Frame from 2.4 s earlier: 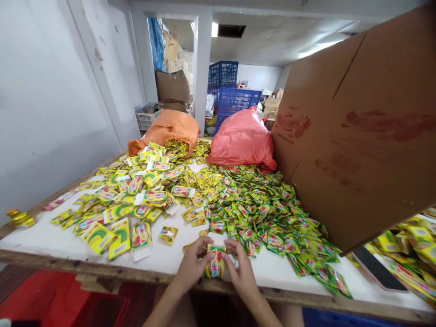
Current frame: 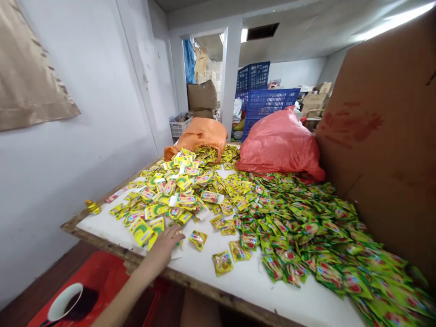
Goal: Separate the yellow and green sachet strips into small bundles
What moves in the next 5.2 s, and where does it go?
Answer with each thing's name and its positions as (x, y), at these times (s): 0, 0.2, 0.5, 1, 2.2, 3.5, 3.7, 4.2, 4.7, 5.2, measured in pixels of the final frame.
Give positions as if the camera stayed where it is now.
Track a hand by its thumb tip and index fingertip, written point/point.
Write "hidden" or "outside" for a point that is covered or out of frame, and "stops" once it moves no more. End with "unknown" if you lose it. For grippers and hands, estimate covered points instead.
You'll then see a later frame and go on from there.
small yellow-green carton: (172, 245) (172, 244) (178, 234) (187, 228) (201, 258) (233, 274) (237, 272) (258, 278) (254, 279) (251, 278)
bunch of yellow and green sachets: (222, 263) (222, 263) (222, 263) (222, 263) (228, 263) (240, 252) (243, 254) hidden hidden hidden
left hand: (171, 244)/(188, 237) (172, 240)/(188, 240) (177, 232)/(185, 234) (193, 236)/(188, 223) (213, 260)/(214, 258) (244, 286)/(241, 286) (244, 286)/(245, 288) (266, 290)/(266, 266) (251, 270)/(244, 257) (244, 261)/(245, 250)

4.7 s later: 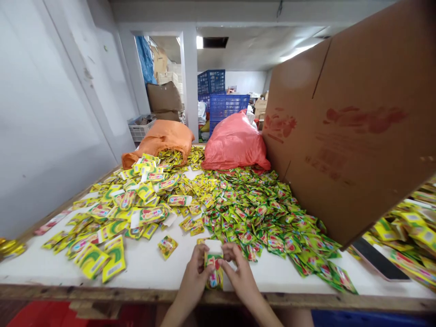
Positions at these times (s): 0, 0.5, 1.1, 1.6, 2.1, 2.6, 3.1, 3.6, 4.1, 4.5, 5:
small yellow-green carton: (150, 215) (150, 215) (150, 215) (150, 215) (149, 215) (190, 268) (181, 266) (182, 267) (182, 269) (184, 268) (197, 262)
bunch of yellow and green sachets: hidden hidden hidden (204, 247) (204, 247) (204, 247) (204, 247) (204, 247) (208, 246) (203, 264) (214, 243)
left hand: (214, 262)/(208, 253) (208, 256)/(209, 245) (211, 254)/(214, 251) (173, 255)/(173, 252) (150, 225)/(151, 209) (180, 275)/(180, 243) (186, 252)/(184, 246) (187, 252)/(186, 247) (188, 252)/(187, 248) (191, 255)/(190, 251) (208, 262)/(207, 259)

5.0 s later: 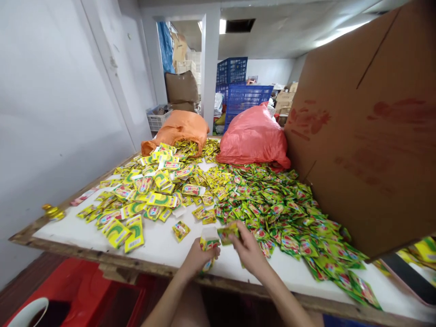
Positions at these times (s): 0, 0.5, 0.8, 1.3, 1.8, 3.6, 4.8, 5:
small yellow-green carton: (209, 249) (213, 256) (214, 254) (219, 256) (219, 258) hidden hidden hidden
small yellow-green carton: (162, 200) (162, 200) (162, 200) (162, 200) (162, 200) hidden (214, 256) (215, 257)
bunch of yellow and green sachets: (228, 233) (216, 240) (215, 240) hidden hidden hidden hidden hidden
bunch of yellow and green sachets: hidden hidden hidden hidden hidden (204, 211) (234, 262) (235, 259)
left hand: (221, 250)/(220, 247) (222, 256)/(223, 254) (226, 254)/(227, 245) (230, 256)/(223, 235) (219, 247)/(218, 240) unknown
right hand: (230, 239)/(224, 234) (224, 241)/(216, 234) (222, 238)/(219, 236) (226, 248)/(224, 242) (228, 242)/(224, 239) (205, 211)/(207, 209) (237, 266)/(234, 257) (236, 253)/(232, 247)

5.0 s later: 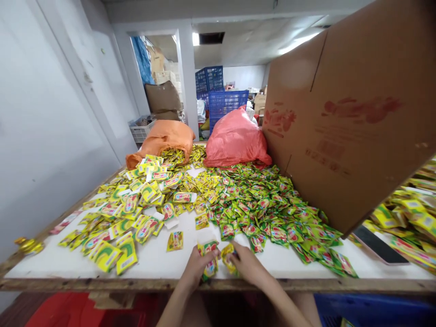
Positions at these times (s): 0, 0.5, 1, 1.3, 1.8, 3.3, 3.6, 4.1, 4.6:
bunch of yellow and green sachets: (229, 258) (216, 227) (216, 234) (210, 239) hidden hidden hidden hidden hidden
left hand: (219, 250)/(217, 243) (225, 254)/(223, 251) (224, 251)/(224, 252) (224, 249)/(226, 251) (224, 251)/(220, 236) (211, 248)/(214, 246) (212, 243)/(214, 245) stops
right hand: (229, 252)/(225, 247) (219, 230)/(213, 223) (220, 232)/(215, 229) (217, 239)/(209, 235) (213, 247)/(213, 250) (218, 247)/(215, 246) (218, 242)/(217, 246) (218, 247)/(216, 245) (218, 246)/(216, 246)

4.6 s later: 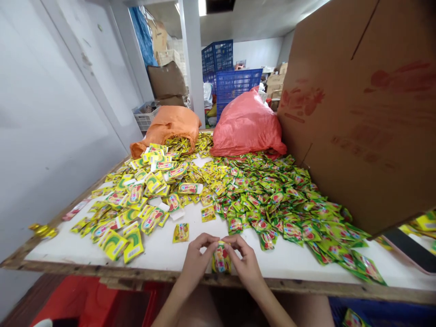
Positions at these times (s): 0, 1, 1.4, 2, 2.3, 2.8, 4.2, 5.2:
left hand: (218, 242)/(221, 242) (217, 249)/(212, 237) (215, 246)/(218, 250) (213, 249)/(210, 248) (215, 251)/(214, 250) (214, 250)/(212, 250) stops
right hand: (227, 245)/(224, 244) (226, 243)/(224, 247) (224, 244)/(222, 248) (228, 247)/(223, 245) (222, 245)/(222, 248) (224, 245)/(220, 249) (222, 249)/(218, 253) (216, 246)/(215, 249)

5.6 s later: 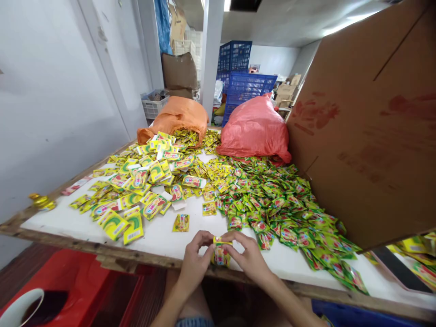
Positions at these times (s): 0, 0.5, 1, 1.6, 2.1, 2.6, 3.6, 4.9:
small yellow-green carton: (220, 252) (223, 253) (224, 255) (229, 268) (270, 270) hidden hidden hidden
small yellow-green carton: (177, 193) (177, 193) (177, 193) (177, 193) (177, 193) (177, 190) (196, 234) (218, 248)
bunch of yellow and green sachets: hidden hidden hidden hidden hidden hidden (233, 224) (216, 236)
left hand: (215, 244)/(215, 241) (220, 248)/(220, 246) (221, 254)/(219, 241) (229, 261)/(227, 244) (237, 252)/(232, 225) (182, 192)/(190, 192) (205, 225)/(202, 222) (232, 241)/(233, 234)
right hand: (226, 245)/(223, 243) (230, 250)/(227, 246) (232, 257)/(230, 247) (239, 258)/(237, 251) (291, 266)/(288, 257) (294, 258)/(291, 251) (234, 220)/(236, 219) (224, 237)/(219, 234)

